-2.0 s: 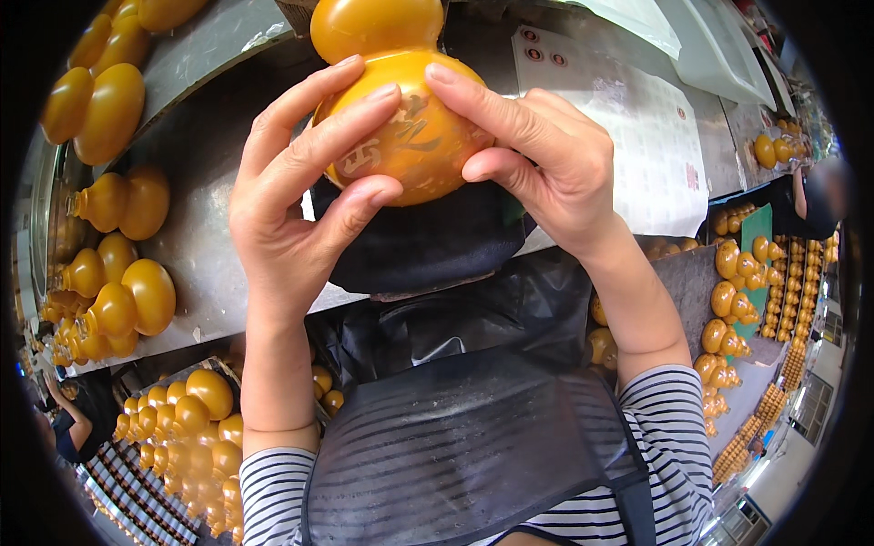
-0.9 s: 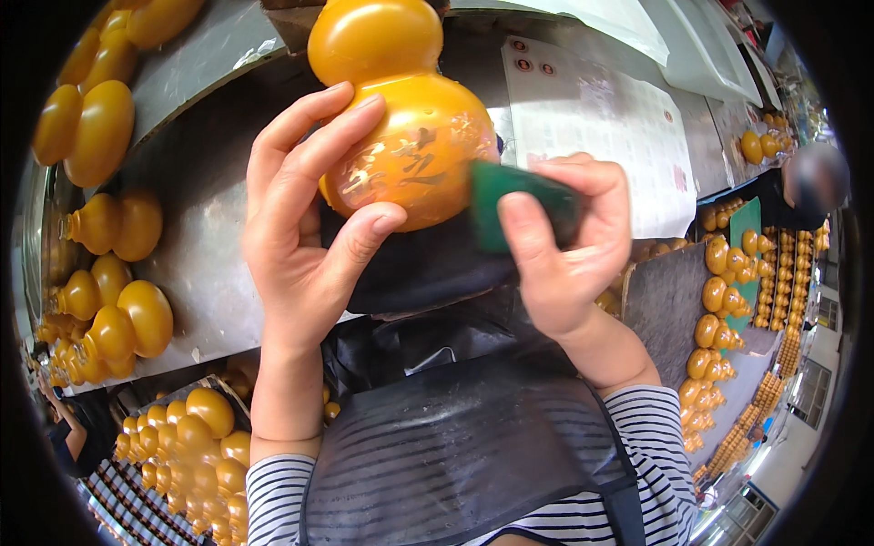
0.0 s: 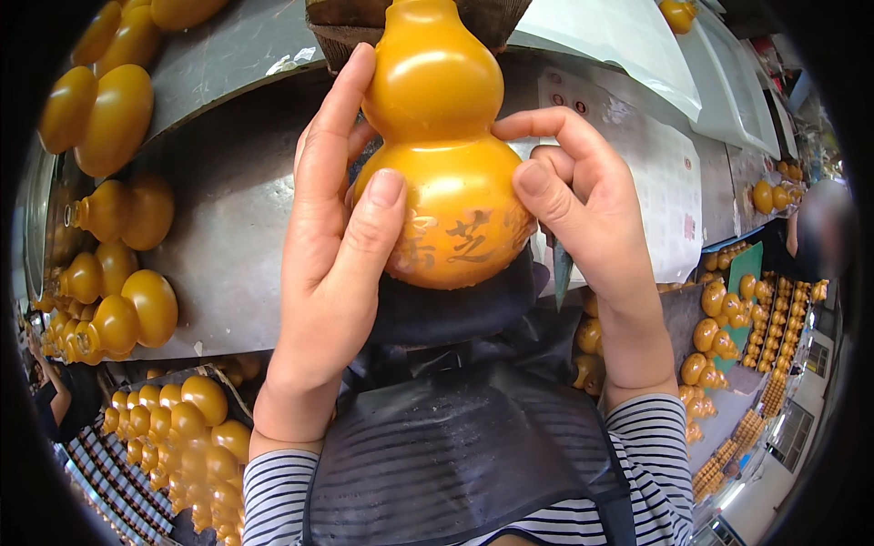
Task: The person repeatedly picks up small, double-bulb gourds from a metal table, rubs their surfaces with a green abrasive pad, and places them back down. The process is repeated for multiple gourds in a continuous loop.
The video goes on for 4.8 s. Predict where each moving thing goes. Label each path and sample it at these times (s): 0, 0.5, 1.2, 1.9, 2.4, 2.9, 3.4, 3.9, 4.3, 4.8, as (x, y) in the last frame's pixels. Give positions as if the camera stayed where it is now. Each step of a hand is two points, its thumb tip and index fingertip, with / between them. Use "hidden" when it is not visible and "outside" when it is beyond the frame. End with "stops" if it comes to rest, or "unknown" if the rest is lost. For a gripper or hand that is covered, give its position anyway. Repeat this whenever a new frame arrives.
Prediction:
yellow gourd-shaped bottle: (437, 153) (434, 150) (454, 144) (431, 146) (420, 155) (437, 155) (440, 141) (437, 143) (411, 151) (418, 146)
green scraper pad: (561, 270) (549, 276) (495, 267) (477, 244) (454, 281) (528, 270) (558, 206) (579, 258) (451, 121) (593, 226)
left hand: (404, 183)/(344, 66) (366, 99)/(325, 72) (443, 188)/(368, 52) (462, 284)/(352, 98) (354, 221)/(359, 108) (426, 261)/(357, 111) (433, 317)/(350, 118) (382, 200)/(337, 89) (377, 188)/(337, 95) (286, 165)/(317, 80)
right hand: (503, 175)/(495, 133) (498, 185)/(499, 148) (514, 276)/(539, 204) (480, 220)/(446, 126) (460, 318)/(424, 323) (510, 271)/(533, 267) (538, 201)/(573, 173) (540, 240)/(560, 195) (450, 176)/(447, 111) (407, 346)/(425, 344)

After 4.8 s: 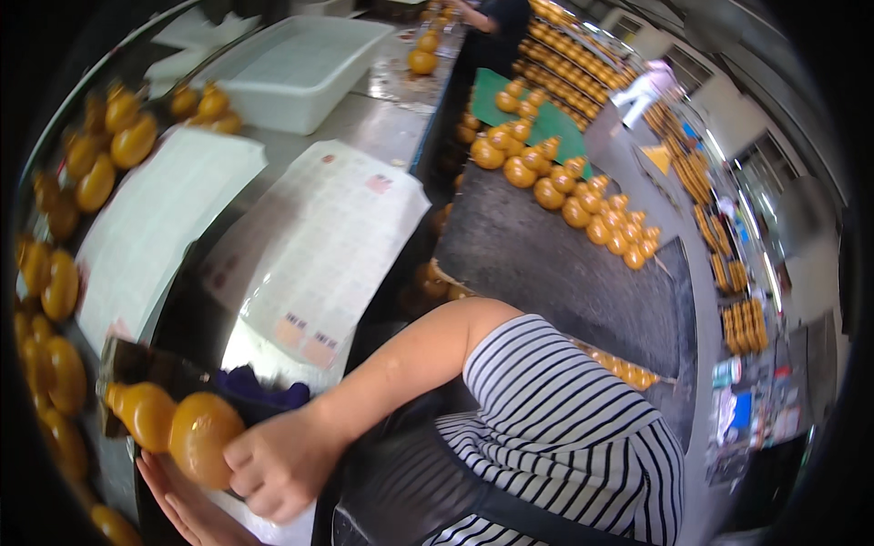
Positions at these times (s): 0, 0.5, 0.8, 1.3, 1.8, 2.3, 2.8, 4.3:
yellow gourd-shaped bottle: (180, 429) (190, 438) (193, 447) (183, 441) (185, 430) (166, 434) (168, 432) (173, 426)
green scraper pad: (275, 335) (357, 276) hidden hidden hidden hidden (189, 405) (170, 385)
small round logo decal: (227, 263) (227, 263) (233, 261) (353, 301) (199, 368) (133, 424) (137, 424) (145, 419)
left hand: (159, 490)/(136, 449) (159, 488)/(146, 458) (156, 487)/(143, 460) (149, 485)/(130, 459) (159, 436)/(127, 414) (145, 437)/(126, 414) (150, 422)/(125, 411) (174, 410)/(129, 408)
right hand: (273, 500)/(276, 492) (313, 254)/(322, 269) (265, 264)/(245, 261) (382, 298)/(361, 292) (251, 352)/(215, 349) (185, 387)/(139, 395) (152, 416)/(159, 393) (127, 376)/(141, 369)

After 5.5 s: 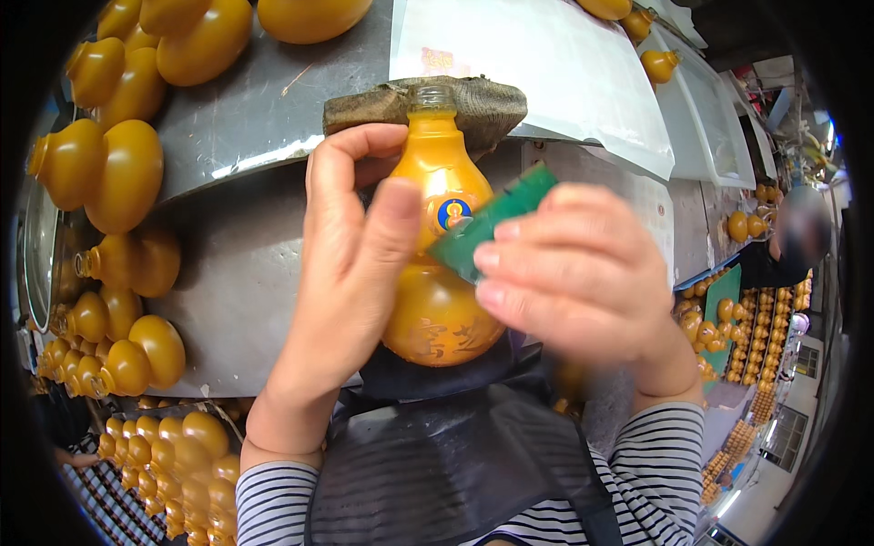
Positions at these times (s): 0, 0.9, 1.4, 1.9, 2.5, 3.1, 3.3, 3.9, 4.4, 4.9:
yellow gourd-shaped bottle: (440, 259) (438, 256) (437, 254) (441, 259) (434, 261) (392, 237) (414, 292) (657, 430) (683, 363) (688, 356)
green scraper pad: (492, 225) (501, 170) (498, 162) (514, 202) (494, 249) (554, 101) (470, 286) (662, 438) (677, 370) (741, 285)
left hand: (424, 182)/(398, 139) (472, 255)/(395, 135) (471, 251)/(393, 137) (439, 173)/(397, 137) (418, 219)/(393, 142) (401, 168)/(383, 129) (408, 264)/(387, 184) (532, 233)/(553, 210) (589, 184)/(587, 161) (617, 62)/(571, 43)
right hand: (498, 286)/(494, 279) (472, 141)/(459, 97) (474, 166)/(484, 115) (501, 166)/(506, 145) (476, 268)/(485, 233) (544, 78)/(538, 83) (452, 188)/(481, 173) (690, 410)/(681, 422) (696, 360)/(691, 365) (757, 275)/(769, 268)

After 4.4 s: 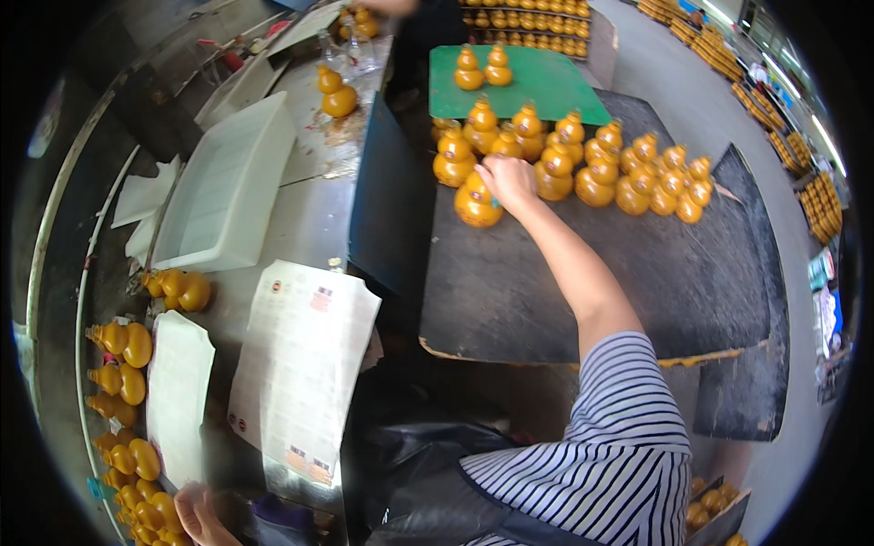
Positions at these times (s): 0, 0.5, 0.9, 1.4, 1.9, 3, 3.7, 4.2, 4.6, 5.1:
green scraper pad: (494, 202) (382, 107) (348, 91) hidden hidden (253, 403) (289, 340) (306, 320) (302, 325) (297, 316)
yellow gourd-shaped bottle: (336, 93) (336, 93) (337, 96) (323, 118) (255, 500) hidden outside outside outside outside
left hand: (194, 495)/(191, 483) (152, 466)/(156, 462) (143, 447)/(146, 446) (166, 453)/(169, 449) (211, 522)/(171, 497) unknown
right hand: (480, 172)/(492, 175) (365, 83)/(357, 60) (335, 71)/(332, 63) (311, 104)/(317, 103) (206, 502)/(206, 489) (206, 395)/(223, 397) (245, 333)/(261, 337) (263, 313)/(277, 318) (262, 317)/(277, 323) (255, 313)/(269, 316)

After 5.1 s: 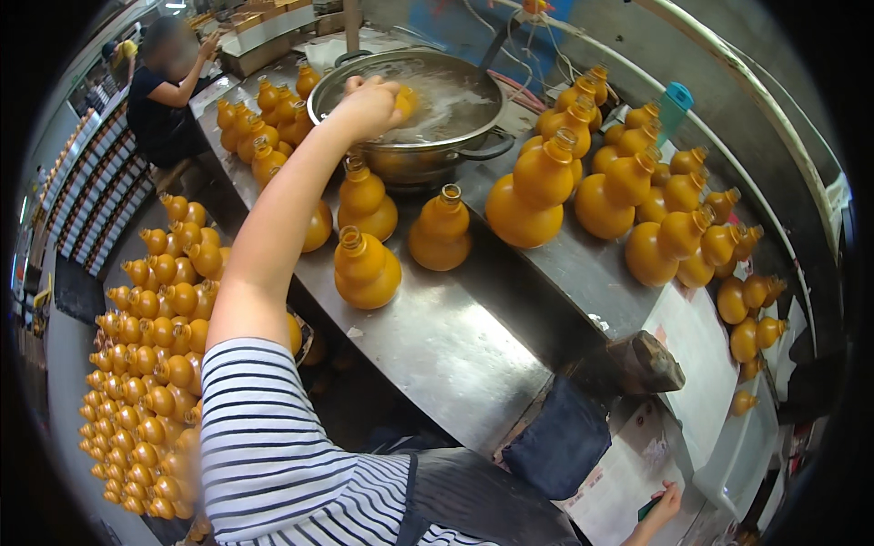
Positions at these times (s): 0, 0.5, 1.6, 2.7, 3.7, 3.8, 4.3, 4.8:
green scraper pad: (647, 509) outside hidden hidden hidden hidden hidden (660, 463)
yellow gourd-shaped bottle: (399, 104) (396, 115) (483, 127) (601, 416) (611, 420) stops
barcode label decal: hidden hidden (580, 516) (634, 478) (585, 454) stops
left hand: (396, 111)/(386, 110) (352, 82)/(336, 81) (457, 93)/(464, 68) (545, 443)/(612, 423) (576, 468)/(600, 431) (577, 470)/(601, 432) (573, 472)/(599, 427) (578, 470)/(607, 432)
right hand: (676, 482)/(664, 482) (665, 537)/(652, 528) (564, 535)/(583, 524) (626, 491)/(630, 487) (573, 471)/(608, 442) (573, 471)/(609, 442) (571, 471)/(607, 442) (696, 438)/(673, 423)

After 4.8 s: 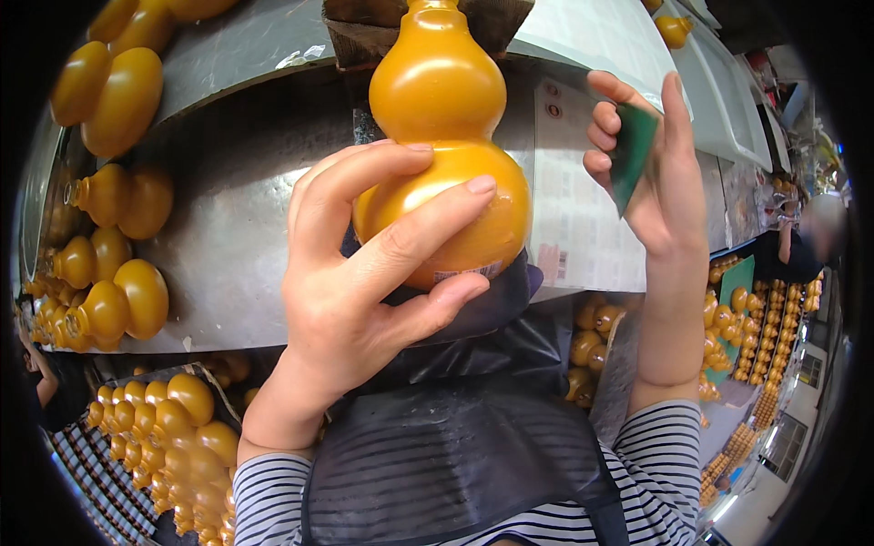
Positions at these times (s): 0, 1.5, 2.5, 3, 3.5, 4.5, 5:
green scraper pad: (631, 154) (568, 235) (456, 295) (429, 309) (613, 200) (439, 301) (606, 232)
yellow gourd-shaped bottle: (440, 153) (437, 158) (425, 156) (432, 153) (438, 153) (434, 154) (420, 160)
barcode label decal: (462, 251) (464, 253) (454, 237) (453, 244) (454, 253) (460, 246) (427, 242)
left hand: (477, 284)/(456, 187) (420, 207)/(405, 163) (364, 194)/(414, 170) (365, 257)/(398, 151) (484, 308)/(403, 159) (374, 292)/(393, 151) (395, 285)/(326, 150)
right hand: (657, 78)/(592, 78) (555, 227)/(596, 170) (447, 344)/(403, 337) (452, 337)/(444, 329) (571, 204)/(602, 155) (445, 303)/(448, 286) (625, 197)/(607, 207)

